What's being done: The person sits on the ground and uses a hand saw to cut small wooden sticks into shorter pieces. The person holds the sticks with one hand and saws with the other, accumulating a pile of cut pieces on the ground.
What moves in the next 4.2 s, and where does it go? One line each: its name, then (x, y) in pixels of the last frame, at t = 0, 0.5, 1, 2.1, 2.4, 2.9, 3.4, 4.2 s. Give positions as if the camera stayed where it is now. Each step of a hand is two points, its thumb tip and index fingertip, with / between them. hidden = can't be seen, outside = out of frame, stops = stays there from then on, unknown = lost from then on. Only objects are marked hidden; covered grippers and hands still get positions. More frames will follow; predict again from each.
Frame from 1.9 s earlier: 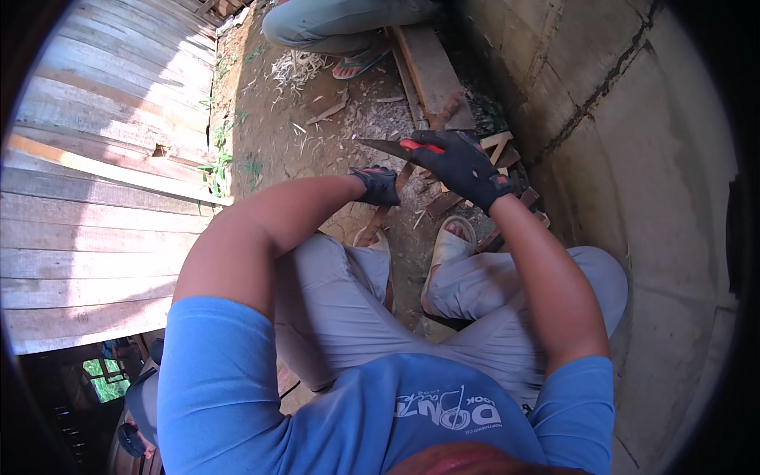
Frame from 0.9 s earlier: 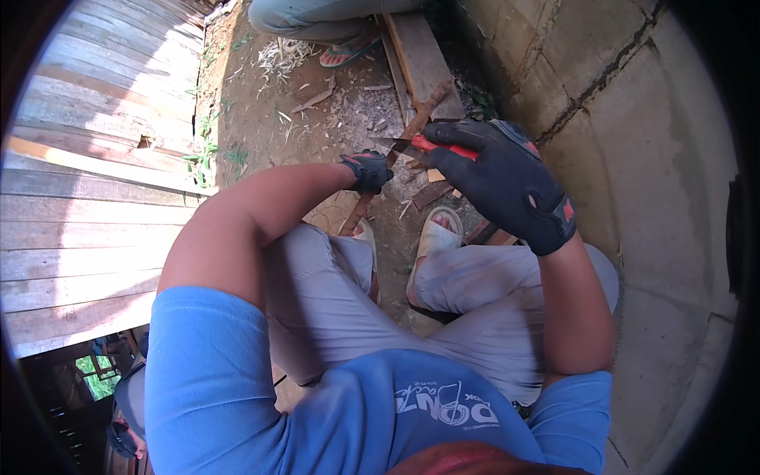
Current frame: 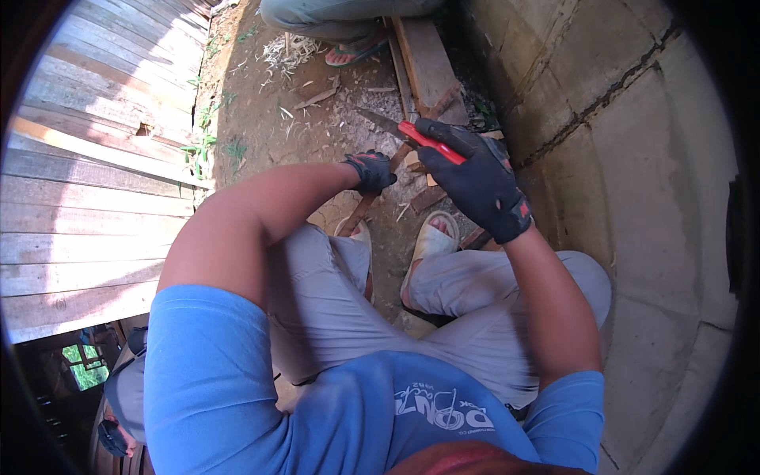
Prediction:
hand saw with red handle: (406, 129) (387, 138) (401, 135) (406, 149) (400, 133) (405, 118) (394, 132) (395, 144)
long thin wooden stick: (395, 162) (395, 164) (398, 157) (397, 157) (395, 155) (395, 151) (394, 151) (410, 167)
left hand: (388, 182)/(380, 181) (395, 180)/(380, 178) (404, 172)/(384, 179) (385, 189)/(389, 182) (390, 180)/(386, 177) (387, 166)/(380, 163) (386, 167)/(381, 163) (412, 179)/(401, 196)
right hand: (427, 158)/(423, 128) (412, 154)/(408, 135) (424, 152)/(418, 133) (418, 163)/(413, 142) (425, 148)/(424, 130) (430, 137)/(430, 116) (415, 152)/(413, 130) (425, 168)/(422, 148)

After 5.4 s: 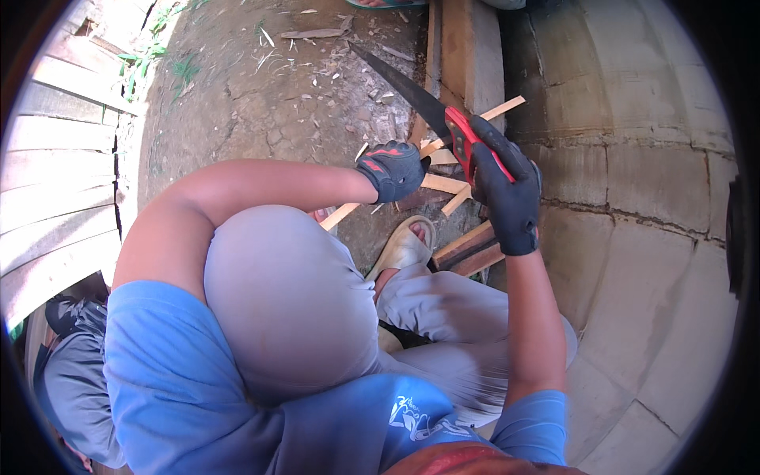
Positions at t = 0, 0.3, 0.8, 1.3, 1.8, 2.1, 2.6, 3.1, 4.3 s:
hand saw with red handle: (439, 115) (419, 102) (435, 122) (524, 233) (426, 116) (480, 190) (513, 215) (486, 221) (570, 149)
long thin wooden stick: (425, 152) (427, 153) (426, 152) (426, 150) (425, 152) (429, 156) (419, 145) (405, 133) (350, 153)
left hand: (426, 163)/(407, 168) (426, 164)/(408, 167) (425, 167)/(407, 168) (424, 164)/(406, 167) (427, 168)/(408, 168) (429, 170)/(410, 173) (418, 159)/(404, 162) (408, 144)/(389, 151) (352, 162)/(340, 172)
right hand: (480, 149)/(479, 126) (451, 126)/(452, 107) (471, 155)/(469, 131) (574, 306)/(577, 272) (457, 147)/(454, 127) (518, 247)/(517, 219) (556, 292)/(558, 264) (517, 290)/(522, 263) (591, 179)/(588, 155)

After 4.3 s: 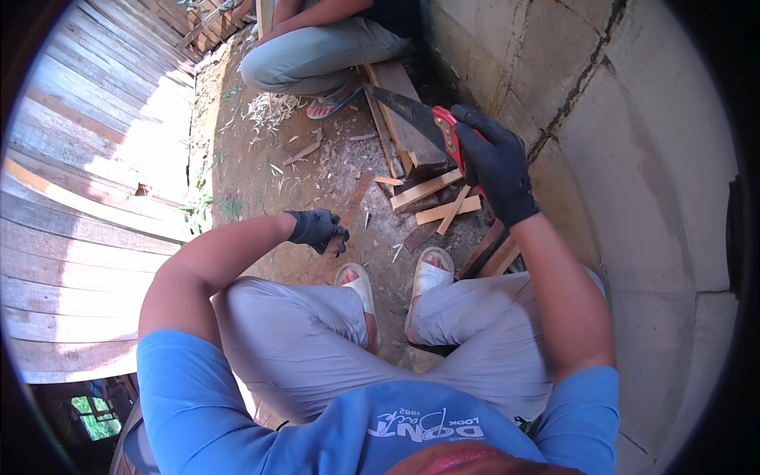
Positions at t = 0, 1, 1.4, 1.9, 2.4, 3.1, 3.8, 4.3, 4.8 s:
hand saw with red handle: (432, 123) (435, 123) (432, 124) (394, 174) (357, 157) (368, 170) (463, 226) (473, 201) (459, 223)
long thin wooden stick: (344, 222) (393, 182) (382, 206) (391, 197) (408, 199) (409, 199) (405, 195) stops
left hand: (347, 227)/(344, 237) (408, 195)/(395, 184) (397, 192)/(377, 202) (396, 214)/(389, 208) (414, 210)/(401, 213) (406, 210)/(401, 210) (407, 208)/(403, 216) (411, 207)/(393, 219) (403, 207)/(396, 206)
right hand: (463, 127)/(460, 112) (461, 133)/(459, 113) (457, 141)/(459, 114) (423, 203)/(422, 168) (379, 167)/(380, 150) (396, 182)/(392, 167) (525, 280)/(523, 245) (527, 245)/(528, 211) (516, 270)/(508, 237)

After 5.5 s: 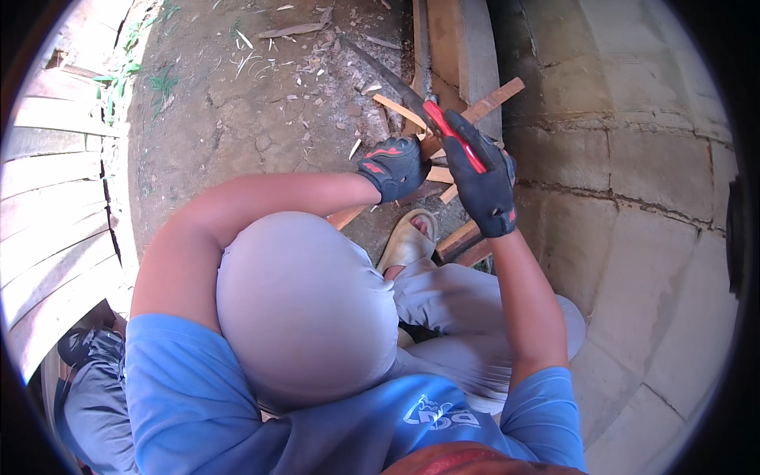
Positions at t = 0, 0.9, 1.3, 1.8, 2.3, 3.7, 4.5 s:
hand saw with red handle: (422, 108) (503, 204) (426, 108) (531, 245) (504, 208) (513, 211) (474, 165)
left hand: (425, 164)/(412, 155) (427, 163)/(410, 159) (424, 164)/(413, 162) (426, 163)/(413, 162) (426, 160)/(411, 158) (434, 168)/(413, 173) (424, 171)/(418, 170)
right hand: (453, 148)/(453, 122) (547, 270)/(549, 243) (459, 148)/(458, 125) (571, 324)/(575, 299) (532, 266)/(537, 234) (556, 276)/(558, 250) (510, 217)/(510, 191)

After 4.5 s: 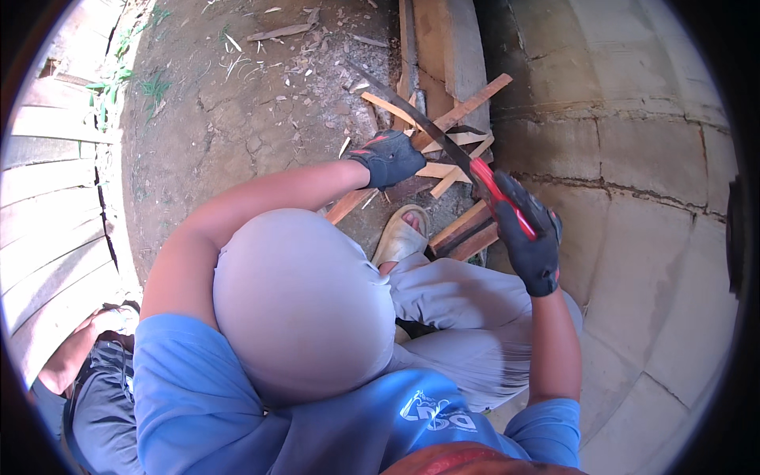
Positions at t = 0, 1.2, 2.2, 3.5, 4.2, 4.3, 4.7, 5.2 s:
hand saw with red handle: (461, 158) (450, 139) (409, 108) (453, 145) (450, 134) (444, 127) (460, 155) (529, 241)
left hand: (413, 167)/(407, 166) (414, 153)/(406, 155) (415, 161)/(409, 159) (416, 153)/(398, 154) (411, 153)/(397, 154) (414, 152)/(399, 153) (420, 153)/(406, 151) (417, 152)/(409, 150)
right hand: (499, 208)/(498, 182) (497, 180)/(493, 155) (435, 139)/(432, 116) (498, 179)/(497, 154) (484, 165)/(483, 144) (479, 147)/(478, 130) (499, 199)/(498, 175) (567, 313)/(577, 281)

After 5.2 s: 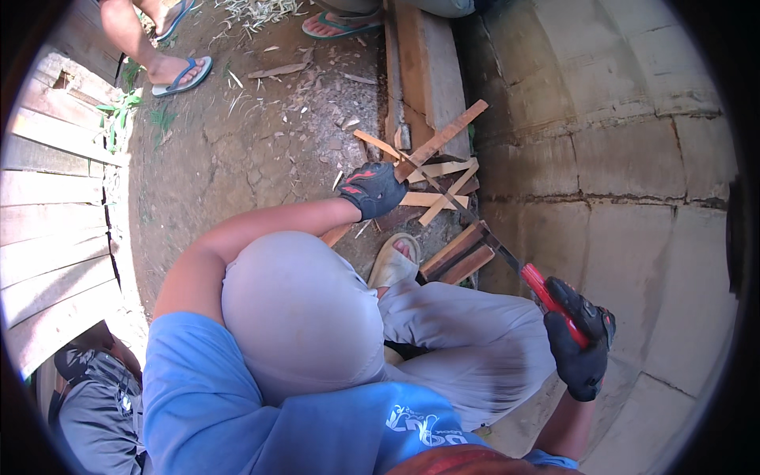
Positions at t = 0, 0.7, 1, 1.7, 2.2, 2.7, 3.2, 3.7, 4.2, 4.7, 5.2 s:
hand saw with red handle: (506, 255) (443, 191) (465, 212) (438, 174) (456, 205) (520, 254) (471, 214) (464, 232) (499, 230) (445, 199) (427, 152)
right hand: (548, 320)/(555, 288) (474, 244)/(476, 212) (502, 272)/(509, 237) (482, 226)/(482, 196) (496, 259)/(500, 226) (556, 315)/(565, 272) (504, 262)/(507, 230) (495, 305)/(506, 264) (534, 294)/(541, 257) (465, 244)/(460, 213) (461, 193)/(458, 169)

